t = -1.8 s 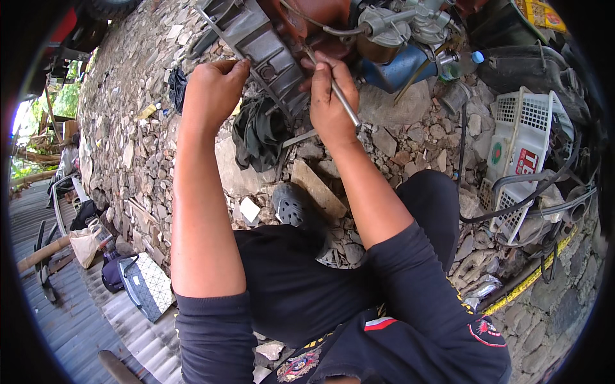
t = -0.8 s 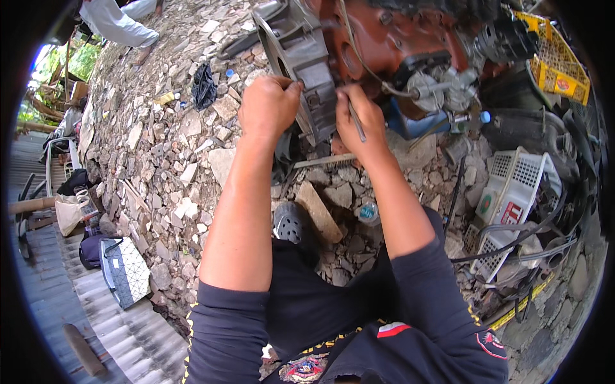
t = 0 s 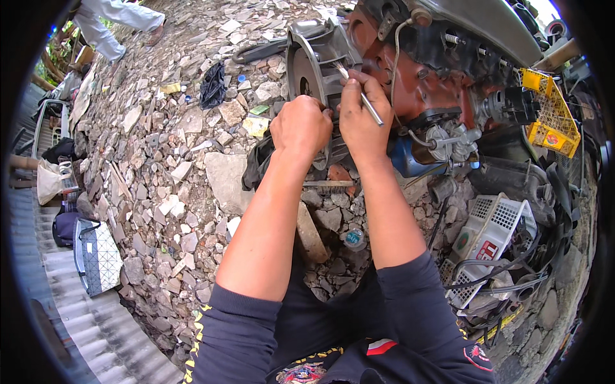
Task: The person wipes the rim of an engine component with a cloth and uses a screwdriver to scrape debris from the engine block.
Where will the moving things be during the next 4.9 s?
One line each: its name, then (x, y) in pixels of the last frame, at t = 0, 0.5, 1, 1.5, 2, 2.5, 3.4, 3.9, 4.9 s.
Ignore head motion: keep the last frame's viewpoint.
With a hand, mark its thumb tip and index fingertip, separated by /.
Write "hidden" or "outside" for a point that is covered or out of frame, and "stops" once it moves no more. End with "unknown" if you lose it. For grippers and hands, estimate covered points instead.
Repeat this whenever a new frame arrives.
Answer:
thin silver metal-handled tool: (360, 94) (349, 98) (356, 96) (357, 96) (354, 97) (362, 81) (336, 101) (333, 97) (364, 82)
right hand: (349, 82)/(350, 81) (346, 83)/(349, 84) (340, 82)/(343, 83) (343, 82)/(345, 80) (340, 85)/(342, 79) (348, 73)/(348, 71) (331, 81)/(330, 82) (326, 87)/(327, 79) (352, 75)/(353, 71)

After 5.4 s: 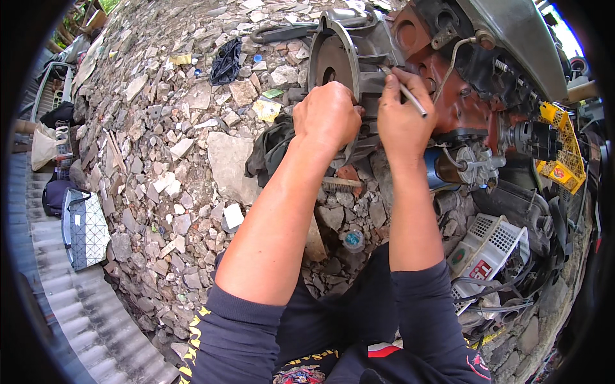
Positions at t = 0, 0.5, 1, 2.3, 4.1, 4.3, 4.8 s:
thin silver metal-handled tool: (404, 90) (398, 88) (405, 83) (387, 95) (379, 103) stops
right hand: (389, 80)/(390, 75) (384, 78)/(384, 75) (389, 69)/(387, 67) (379, 83)/(376, 71) (373, 89)/(373, 84) (378, 90)/(381, 83) (380, 82)/(381, 81)

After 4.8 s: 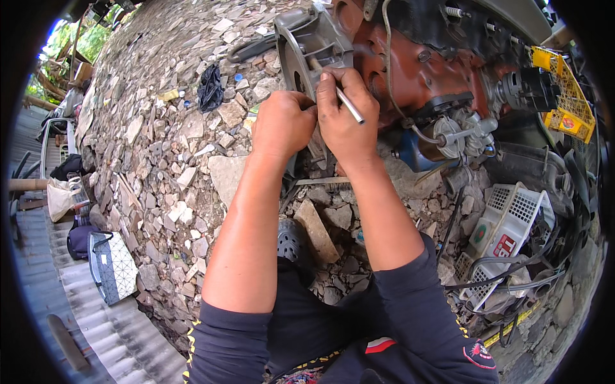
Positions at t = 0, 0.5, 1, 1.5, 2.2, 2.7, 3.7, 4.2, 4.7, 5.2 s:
thin silver metal-handled tool: (338, 92) (351, 112) (349, 93) (348, 95) (356, 104) (368, 102) (370, 109) (361, 104) (368, 85) (370, 95)
right hand: (329, 75)/(331, 73) (333, 97)/(334, 89) (337, 73)/(348, 69) (337, 84)/(346, 78) (343, 92)/(349, 86) (362, 83)/(363, 76) (358, 85)/(362, 77) (354, 86)/(357, 77) (358, 63)/(360, 55) (361, 69)/(358, 66)

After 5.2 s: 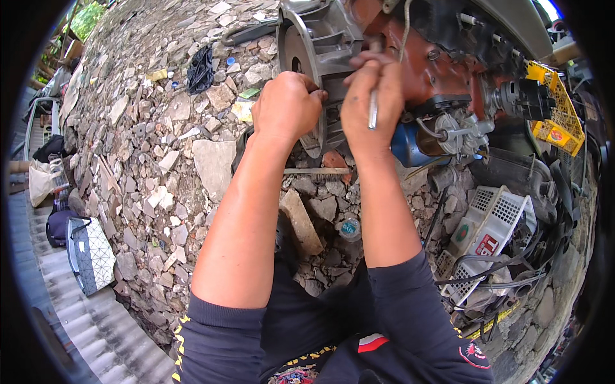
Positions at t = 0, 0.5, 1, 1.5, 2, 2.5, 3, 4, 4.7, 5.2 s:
thin silver metal-handled tool: (374, 88) (372, 97) (372, 102) (364, 105) (360, 98) (396, 97) (396, 65) (392, 8) (419, 81) (391, 79)
left hand: (321, 97)/(312, 95) (320, 99)/(312, 96) (317, 97)/(306, 97) (319, 98)/(311, 97) (319, 99)/(311, 97) (324, 100)/(314, 98) (333, 93)/(319, 90) (329, 105)/(320, 104) (344, 119)/(335, 117) (337, 115)/(326, 113)
right hand: (368, 62)/(364, 59) (365, 77)/(370, 67) (366, 80)/(371, 66) (356, 83)/(357, 72) (355, 80)/(354, 72) (373, 83)/(382, 70) (357, 18)/(373, 15) (372, 11)/(387, 11) (394, 79)/(402, 81) (375, 66)/(381, 63)

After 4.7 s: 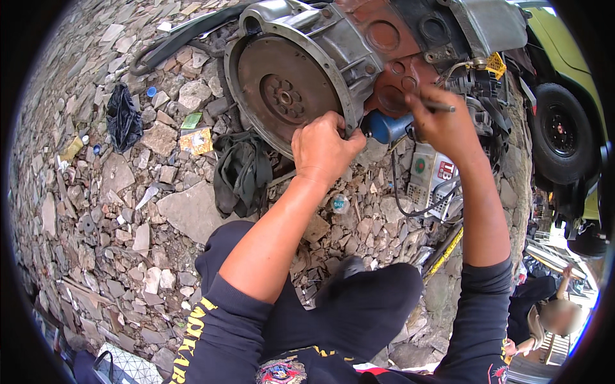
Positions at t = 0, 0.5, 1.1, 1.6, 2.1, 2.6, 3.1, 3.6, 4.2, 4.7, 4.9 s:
thin silver metal-handled tool: (430, 104) (416, 108) (401, 110) (431, 82) (433, 55) (429, 52) (427, 69) (426, 92) (393, 148) (385, 154) (386, 152)
left hand: (357, 133)/(339, 129) (352, 132)/(330, 127) (352, 128)/(332, 124) (351, 127)/(333, 122) (351, 126)/(333, 120) (353, 127)/(333, 120) (352, 126)/(333, 120) (351, 125)/(332, 121) (351, 126)/(331, 122) (347, 126)/(327, 122) (346, 126)/(325, 121)
right hand: (410, 101)/(411, 99) (400, 95)/(403, 91) (393, 94)/(395, 88) (410, 73)/(415, 68) (409, 56)/(412, 63) (409, 53)/(412, 56) (410, 68)/(407, 63) (407, 83)/(407, 76) (388, 131)/(390, 121) (377, 137)/(378, 129) (383, 136)/(383, 126)

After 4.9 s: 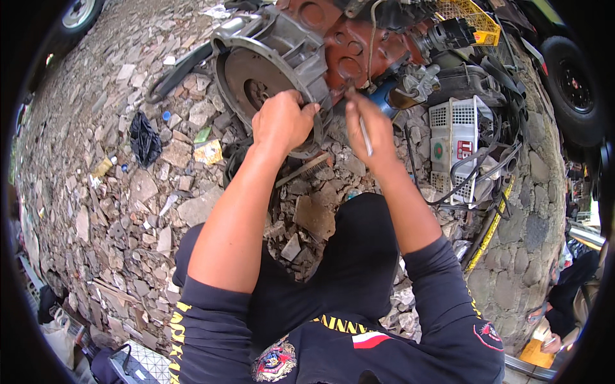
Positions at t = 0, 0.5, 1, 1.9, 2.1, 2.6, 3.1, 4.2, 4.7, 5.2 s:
thin silver metal-handled tool: (361, 123) (354, 103) (360, 120) (364, 102) (348, 112) (350, 101) (356, 123) (366, 103) (366, 101) (365, 89)
left hand: (316, 108)/(299, 109) (310, 109)/(295, 111) (317, 106)/(301, 108) (314, 109)/(294, 110) (313, 109)/(295, 110) (309, 109)/(293, 110) (302, 107)/(286, 110) (295, 86)/(287, 99) stops
right hand: (352, 108)/(353, 99) (345, 90)/(345, 86) (350, 108)/(350, 99) (350, 91)/(349, 83) (339, 99)/(335, 92) (341, 89)/(334, 84) (344, 110)/(341, 104) (352, 98)/(349, 95) (346, 96)/(340, 91) (344, 84)/(338, 89)

